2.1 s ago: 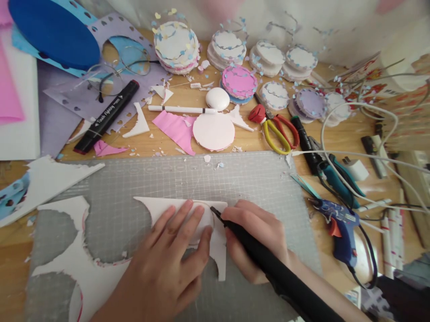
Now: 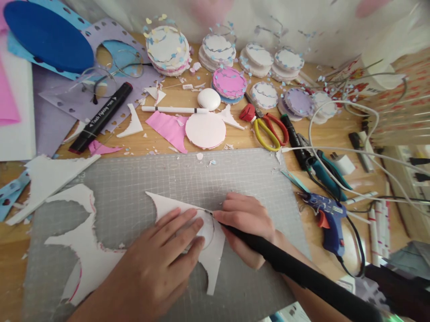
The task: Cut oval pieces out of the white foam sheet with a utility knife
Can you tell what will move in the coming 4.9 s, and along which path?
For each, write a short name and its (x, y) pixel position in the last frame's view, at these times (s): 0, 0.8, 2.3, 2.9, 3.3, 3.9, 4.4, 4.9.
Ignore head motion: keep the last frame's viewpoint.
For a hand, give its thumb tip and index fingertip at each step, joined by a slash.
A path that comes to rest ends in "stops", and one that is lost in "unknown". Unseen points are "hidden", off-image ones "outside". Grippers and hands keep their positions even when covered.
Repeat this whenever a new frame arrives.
white foam sheet with oval cutouts: (114, 259) (112, 260) (197, 240) outside outside outside outside (199, 291)
black utility knife: (289, 267) (285, 241) (250, 224) (250, 217) (250, 217) (250, 217) (250, 217) (242, 218)
left hand: (188, 256)/(207, 244) (178, 262)/(204, 243) (176, 256)/(200, 217) outside/(154, 291) (176, 314)/(178, 279) outside unknown
right hand: (225, 226)/(214, 229) (230, 222)/(220, 222) (236, 192)/(223, 184) (250, 253)/(226, 221) (232, 303)/(200, 276) outside/(193, 299) outside/(206, 303) (237, 213)/(238, 194)

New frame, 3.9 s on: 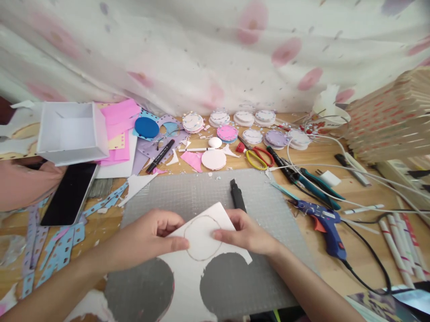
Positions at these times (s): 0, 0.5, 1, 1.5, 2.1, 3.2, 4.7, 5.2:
white foam sheet with oval cutouts: (187, 276) (197, 278) (209, 245) (220, 249) (227, 258) (222, 248) (222, 244) (223, 243)
black utility knife: (239, 203) (239, 203) (240, 212) (256, 244) (228, 242) (229, 237) (231, 220) (237, 215)
left hand: (191, 247)/(188, 246) (199, 247)/(194, 252) (186, 210)/(181, 204) (192, 229)/(194, 195) (198, 239)/(195, 196) stops
right hand: (214, 235)/(204, 232) (222, 236)/(211, 238) (236, 207)/(236, 195) (257, 244)/(247, 214) (234, 252)/(218, 226) (244, 250)/(213, 227) (245, 225)/(212, 216) (249, 220)/(221, 216)

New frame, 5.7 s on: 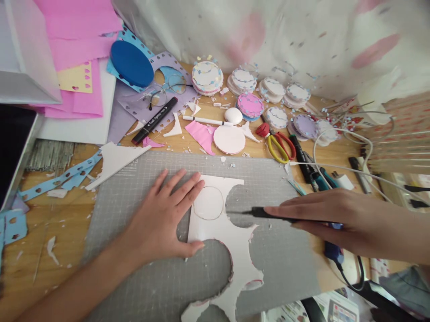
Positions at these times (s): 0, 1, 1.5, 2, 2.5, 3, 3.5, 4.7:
white foam sheet with oval cutouts: (239, 252) (240, 263) (242, 263) (240, 256) (216, 272) (155, 286) (151, 266) (154, 246)
black utility knife: (256, 229) (245, 246) (262, 245) (281, 245) (314, 265) (341, 300) outside (284, 213)
left hand: (202, 240)/(204, 184) (207, 238)/(201, 181) (206, 237)/(202, 180) (202, 236)/(201, 181) (184, 235)/(207, 187) (188, 232)/(217, 234) (220, 280)/(223, 242) (228, 259)/(226, 230)

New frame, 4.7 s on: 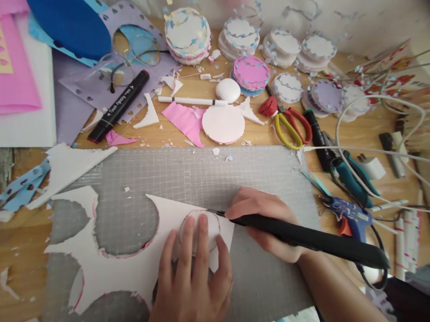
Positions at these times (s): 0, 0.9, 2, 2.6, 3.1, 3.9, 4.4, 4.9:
white foam sheet with oval cutouts: (131, 271) (127, 270) (135, 248) (136, 247) (133, 285) (198, 306) (202, 294) (202, 297)
black utility knife: (299, 235) (316, 265) (303, 248) (312, 266) (313, 268) (314, 271) (294, 266) (293, 278)
left hand: (225, 273)/(222, 242) (224, 271)/(222, 240) (213, 270)/(222, 257) (220, 273)/(222, 255) (233, 287)/(230, 242) (211, 233)/(210, 195) (214, 231)/(207, 193) (216, 231)/(208, 193)
right hand: (249, 231)/(229, 226) (255, 244)/(236, 235) (247, 231)/(226, 228) (245, 232)/(224, 235) unknown

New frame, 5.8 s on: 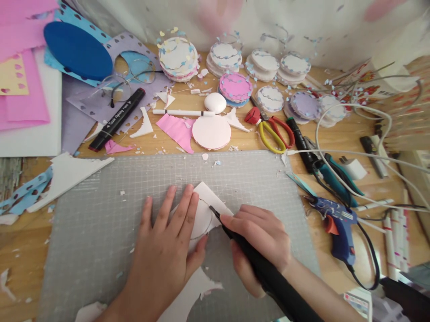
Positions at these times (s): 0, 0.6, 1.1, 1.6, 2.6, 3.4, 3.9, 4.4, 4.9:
white foam sheet with oval cutouts: (188, 295) (188, 297) (154, 300) (139, 292) (136, 286) (140, 283) (141, 284) (137, 288) (159, 299)
black utility knife: (267, 273) (274, 275) (318, 233) (287, 303) (248, 296) (267, 290) (283, 276) (286, 240) (289, 208)
left hand: (201, 230)/(199, 195) (203, 231)/(198, 195) (189, 234)/(213, 202) (189, 252)/(206, 210) (181, 241)/(207, 212) (186, 246)/(206, 210) (187, 251)/(207, 210) (186, 248)/(206, 209) (201, 245)/(203, 202)
right hand: (236, 244)/(219, 229) (238, 247)/(225, 231) (271, 228)/(259, 208) (228, 274)/(208, 283) (205, 284)/(200, 285) (222, 283)/(206, 283) (234, 273)/(207, 279) unknown

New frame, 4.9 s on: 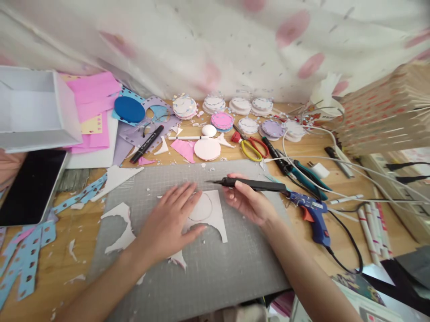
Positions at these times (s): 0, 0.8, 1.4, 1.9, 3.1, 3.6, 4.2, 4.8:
white foam sheet with oval cutouts: (173, 256) (178, 245) (179, 245) (179, 244) (178, 247) (179, 245) (176, 249) (169, 248)
black utility knife: (252, 185) (239, 177) (238, 178) (239, 180) (245, 189) (248, 195) (250, 193) (241, 207)
right hand: (234, 184)/(229, 177) (228, 193)/(226, 184) (222, 199)/(222, 188) (220, 202)/(221, 189) (217, 208)/(223, 196) (215, 212)/(221, 198) (220, 199)/(234, 197) (203, 211)/(216, 213)

